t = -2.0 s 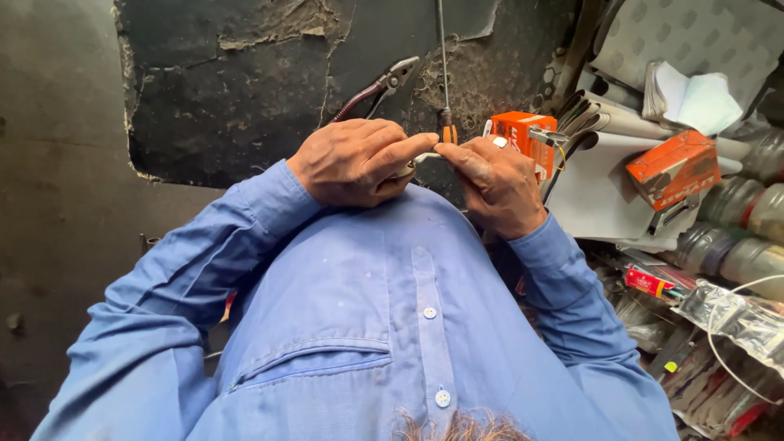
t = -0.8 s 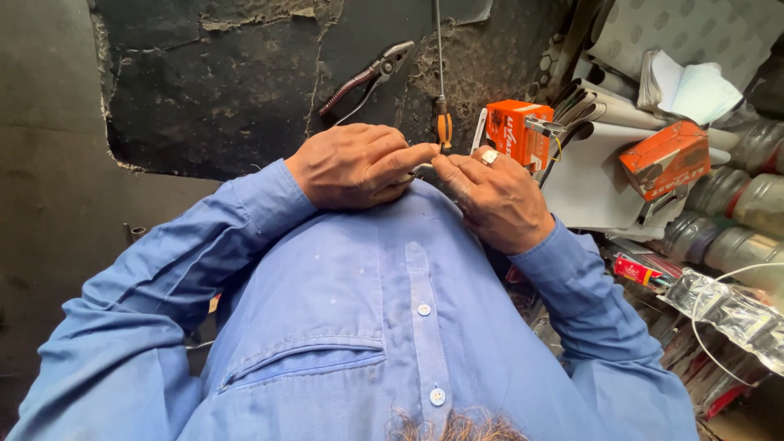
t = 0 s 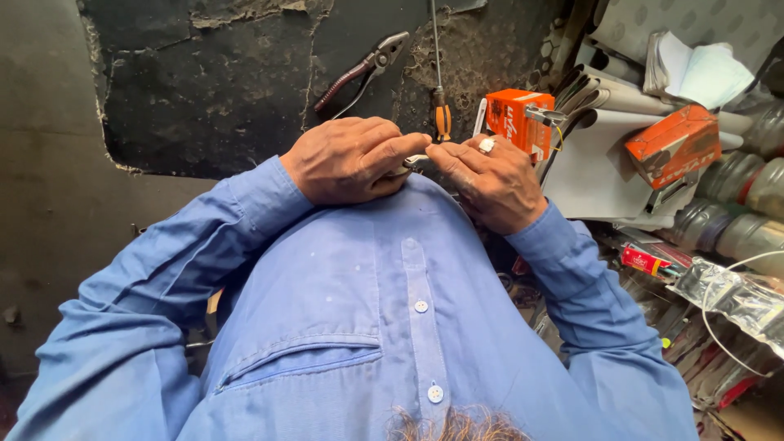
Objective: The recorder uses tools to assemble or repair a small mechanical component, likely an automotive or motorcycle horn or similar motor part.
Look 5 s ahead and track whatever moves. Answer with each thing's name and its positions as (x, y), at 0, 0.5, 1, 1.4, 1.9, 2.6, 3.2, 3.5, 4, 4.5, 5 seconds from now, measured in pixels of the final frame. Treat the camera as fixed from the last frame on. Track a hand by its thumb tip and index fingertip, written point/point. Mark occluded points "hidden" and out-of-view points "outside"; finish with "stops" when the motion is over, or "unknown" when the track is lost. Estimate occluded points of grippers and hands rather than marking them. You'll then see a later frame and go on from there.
round black horn: (394, 173) (393, 169) (392, 165) (392, 161) (375, 139) (357, 167) (414, 197) (408, 187) (427, 188) (430, 187) (443, 195)
silver ring spanner: (419, 159) (492, 107) (453, 115) (449, 114) (471, 127) (468, 172) (526, 92) (551, 120) (537, 110) (537, 105) (515, 123)
left hand: (404, 175)/(425, 137) (408, 168)/(438, 140) (408, 170)/(441, 147) (402, 168)/(403, 148) (404, 152)/(401, 130) (359, 131)/(371, 125) (409, 151)/(437, 158) (405, 142)/(436, 160) (428, 136)/(448, 159) (429, 143)/(434, 160) (452, 198)/(443, 168)
right hand: (449, 172)/(431, 146) (520, 84)/(518, 78) (466, 102)/(460, 100) (466, 103)/(461, 99) (476, 125)/(472, 123) (458, 163)/(452, 152) (502, 130)/(490, 139) (527, 145)/(515, 150) (510, 148)/(500, 146) (517, 131)/(503, 135) (507, 145)/(493, 144)

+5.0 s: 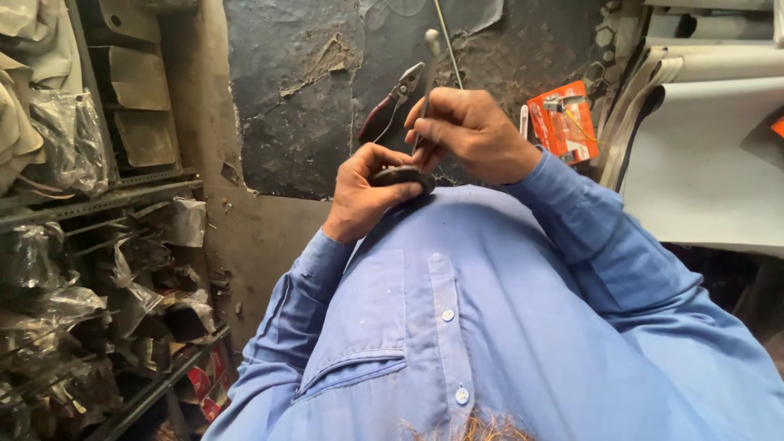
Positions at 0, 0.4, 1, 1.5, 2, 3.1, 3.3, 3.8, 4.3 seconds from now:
round black horn: (402, 181) (398, 189) (390, 178) (360, 165) (350, 131) (354, 121) (360, 117) (366, 111) (402, 118)
silver ring spanner: (428, 98) (438, 110) (420, 88) (338, 76) (343, 42) (364, 34) (384, 31) (400, 35) (438, 65)
long orange-handled screwdriver: (450, 49) (450, 49) (450, 49) (457, 55) (479, 159) (473, 180) (479, 177) (488, 174) (496, 171)
left hand: (410, 184)/(400, 157) (412, 195)/(408, 173) (400, 173)/(402, 159) (355, 150)/(354, 140) (360, 123)/(350, 116) (368, 114)/(359, 108) (376, 112)/(364, 104) (379, 112)/(371, 103) (415, 120)/(408, 110)
right hand: (423, 119)/(414, 122) (427, 132)/(420, 130) (429, 122)/(421, 121) (473, 122)/(480, 94) (550, 234)/(545, 185) (554, 241)/(543, 208) (558, 231)/(542, 219) (565, 219)/(550, 223) (559, 218)/(546, 213)

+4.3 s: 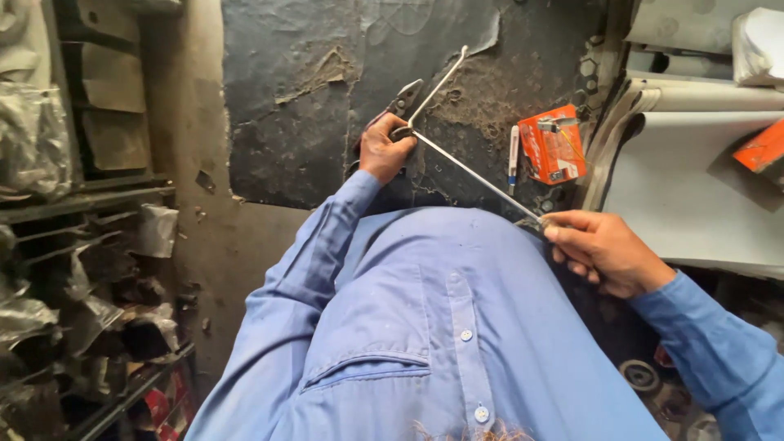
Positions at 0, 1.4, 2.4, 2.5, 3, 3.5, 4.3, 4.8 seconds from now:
round black horn: (401, 134) (429, 136) stops
silver ring spanner: (437, 86) (465, 99) (464, 106) (464, 104) (465, 101) (462, 105) (464, 103) (456, 103)
long orange-handled screwdriver: (492, 187) (504, 171) (505, 182) (502, 178) (506, 181) (496, 178) (494, 181) (487, 175)
left hand: (412, 136)/(406, 126) (438, 144)/(432, 135) stops
right hand: (553, 233)/(538, 229) (552, 229)/(553, 207) (557, 219)/(550, 226) (553, 221)/(547, 228) (558, 220)/(551, 217) (547, 224)/(546, 220) (548, 229)/(542, 232) (533, 230)/(541, 219)

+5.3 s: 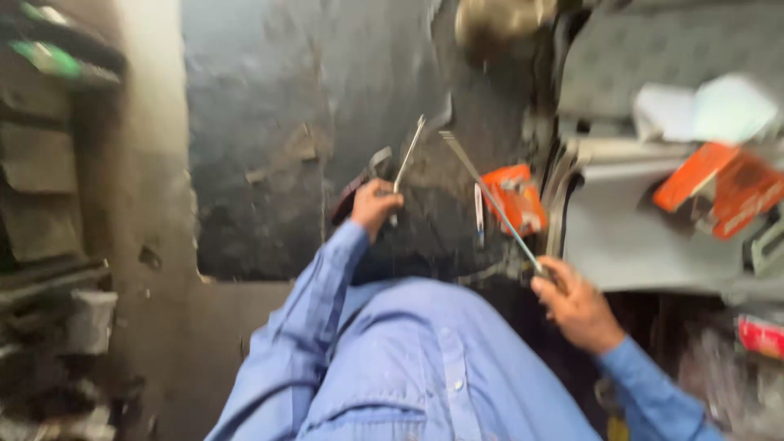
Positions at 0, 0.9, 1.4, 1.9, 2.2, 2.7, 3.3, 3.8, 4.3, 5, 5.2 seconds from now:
round black horn: (387, 200) (335, 285) (310, 293) (303, 260) (283, 230) (289, 237) (288, 244) (297, 250) (319, 227) (326, 241) (310, 209)
silver ring spanner: (409, 153) (366, 239) (384, 232) (384, 221) (365, 208) (365, 217) (366, 233) (373, 242) (360, 215) (371, 166) (327, 136)
long orange-handled screwdriver: (502, 214) (406, 155) (405, 147) (543, 110) (464, 218) (453, 219) (443, 221) (460, 224) (410, 166) (418, 141) (440, 170)
left hand: (401, 200)/(396, 191) (342, 287)/(357, 260) (316, 296)/(326, 273) (308, 280)/(313, 255) (296, 245)/(299, 222) (303, 253)/(303, 232) (296, 260)/(299, 239) (303, 262)/(309, 245) (328, 248)/(338, 219) (333, 237)/(332, 215) (319, 202)/(315, 191)
right hand: (537, 285)/(537, 264) (430, 176)/(379, 172) (432, 150)/(388, 172) (587, 90)/(543, 110) (451, 226)/(459, 209) (421, 232)/(436, 220) (413, 234)/(429, 219) (418, 227)/(425, 221) (328, 226)/(339, 207) (393, 163)/(381, 154) (431, 223)/(441, 196)

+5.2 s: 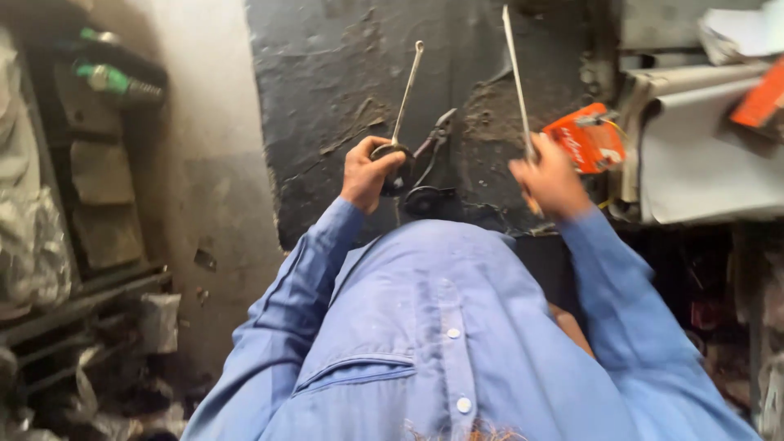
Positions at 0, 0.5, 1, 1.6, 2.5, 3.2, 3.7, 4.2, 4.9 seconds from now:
round black horn: (393, 167) (383, 159) (385, 162) (386, 163) (387, 179) stops
silver ring spanner: (407, 93) (402, 108) (406, 112) (410, 113) (410, 143) (403, 140) stops
long orange-handled screwdriver: (522, 110) (469, 202) (469, 208) (468, 211) (464, 208) (460, 197) (465, 198) (465, 188) (465, 188)
left hand: (402, 159)/(396, 149) (392, 158)/(385, 152) (398, 161)/(388, 158) (396, 160)/(388, 158) (395, 180)/(386, 175) stops
right hand: (517, 163)/(522, 138) (515, 252)/(517, 225) (522, 243)/(514, 236) (521, 240)/(512, 240) (510, 230)/(500, 234) (507, 223)/(502, 227) (506, 215)/(501, 224) (508, 198)/(508, 213) (511, 198)/(505, 211)

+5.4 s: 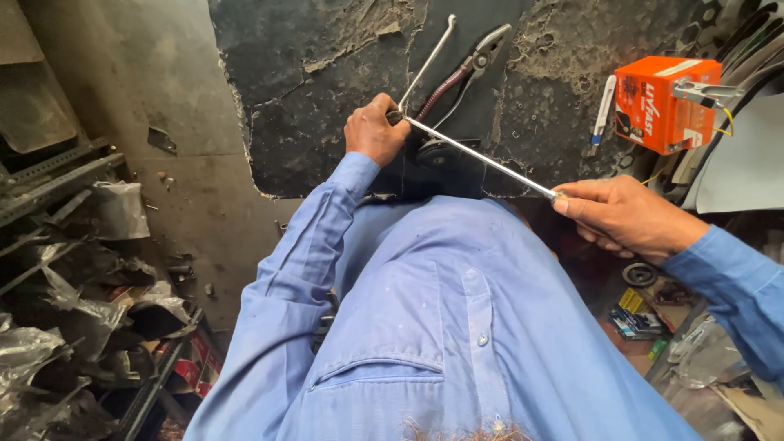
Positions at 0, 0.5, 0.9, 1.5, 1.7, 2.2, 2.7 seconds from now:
round black horn: (394, 116) (392, 116) (392, 117) (390, 111) (387, 110) (434, 128) (481, 112)
silver ring spanner: (426, 62) (422, 60) (421, 60) (418, 55) (416, 53) (480, 59) (536, 58)
long orange-handled screwdriver: (500, 168) (498, 162) (497, 157) (499, 159) (511, 146) (574, 96) hidden
left hand: (405, 121)/(393, 114) (402, 120)/(391, 113) (403, 120)/(389, 113) (402, 119)/(388, 111) (404, 116)/(387, 105) (457, 120)/(445, 112) (514, 105)/(494, 73)
right hand: (556, 202)/(545, 205) (551, 196)/(546, 203) (561, 194)/(560, 188) (552, 200)/(553, 183) (561, 206)/(561, 184) (557, 167)/(579, 144) (576, 159)/(590, 142)

